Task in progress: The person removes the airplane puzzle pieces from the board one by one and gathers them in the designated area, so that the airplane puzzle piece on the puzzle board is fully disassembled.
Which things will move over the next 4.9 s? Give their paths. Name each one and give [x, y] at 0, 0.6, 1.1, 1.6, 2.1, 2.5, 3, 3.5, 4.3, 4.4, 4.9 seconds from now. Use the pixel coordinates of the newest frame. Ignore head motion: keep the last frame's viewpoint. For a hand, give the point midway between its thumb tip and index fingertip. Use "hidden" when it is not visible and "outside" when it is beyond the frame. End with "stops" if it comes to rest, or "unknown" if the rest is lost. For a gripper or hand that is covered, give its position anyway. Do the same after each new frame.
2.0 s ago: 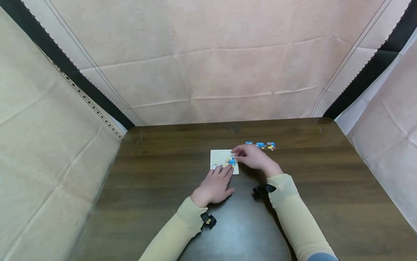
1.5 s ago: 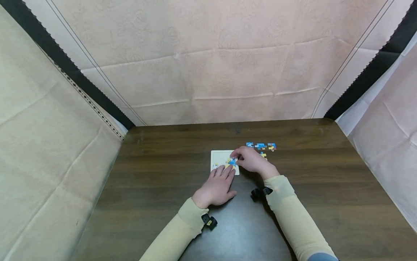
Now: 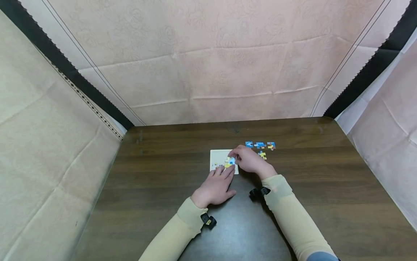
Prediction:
blue and yellow puzzle piece: [231, 161] [231, 161] [231, 161] [231, 161] [231, 161] [231, 161] [231, 161] [231, 162] [235, 156] [239, 155] [269, 153]
right hand: [231, 159] [231, 159] [230, 159] [230, 160] [231, 160] [231, 160] [232, 159] [232, 162] [234, 154] [239, 152] [269, 151]

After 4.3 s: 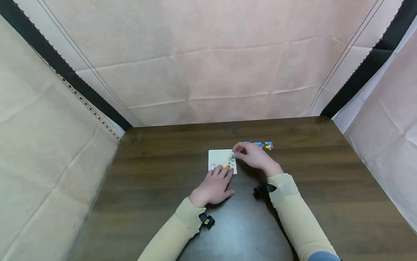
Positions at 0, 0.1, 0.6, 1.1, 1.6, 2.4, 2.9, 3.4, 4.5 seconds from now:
blue and yellow puzzle piece: [233, 156] [238, 155] [267, 152] [272, 155] stops
left hand: [233, 181] [233, 181] [233, 181] [233, 181] [233, 181] [233, 180] [233, 181] [232, 182] [226, 188]
right hand: [233, 154] [237, 152] [267, 150] [273, 152] [272, 153] [271, 156] [271, 154] [236, 162] [220, 164]

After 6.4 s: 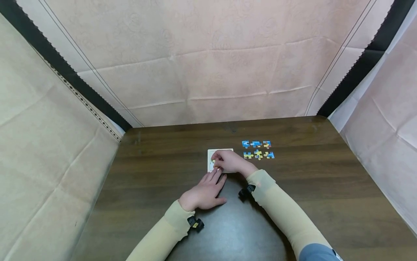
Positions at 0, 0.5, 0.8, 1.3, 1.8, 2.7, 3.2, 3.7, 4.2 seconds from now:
white and red corner puzzle piece: [214, 165] [214, 162] [214, 162] [228, 160] [246, 167] stops
right hand: [212, 162] [213, 159] [213, 160] [227, 159] [246, 162] [248, 169] stops

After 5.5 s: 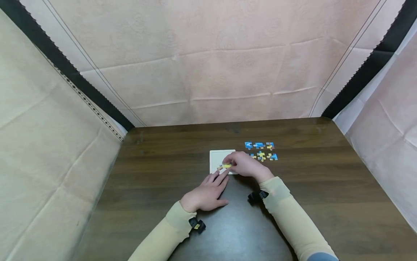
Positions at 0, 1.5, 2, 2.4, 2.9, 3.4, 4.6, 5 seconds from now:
yellow and white edge puzzle piece: [223, 167] [223, 169] [223, 169] [223, 169] [222, 167] [235, 162] [264, 171] [264, 171]
right hand: [224, 167] [222, 165] [222, 166] [222, 164] [223, 164] [235, 159] [264, 166] [264, 170]

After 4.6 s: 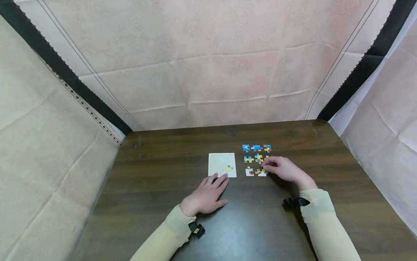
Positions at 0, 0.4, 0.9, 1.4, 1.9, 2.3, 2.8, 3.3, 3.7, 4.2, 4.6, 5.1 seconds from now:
yellow and white corner puzzle piece: [229, 170] [229, 170] [229, 170] [229, 170] [229, 170] [230, 169] [230, 170] [230, 169] [231, 167] [238, 163] [254, 163] [274, 167]
right hand: [261, 168] [262, 172] [262, 172] [262, 172] [242, 168] [229, 170] [229, 169] [229, 169] [230, 168] [237, 163] [252, 162] [272, 164]

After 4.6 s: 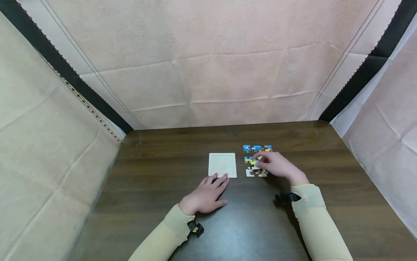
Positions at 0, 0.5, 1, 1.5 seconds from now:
yellow and white corner puzzle piece: [254, 164] [275, 168] [276, 172] [275, 172]
right hand: [253, 162] [273, 165] [275, 170] [275, 173]

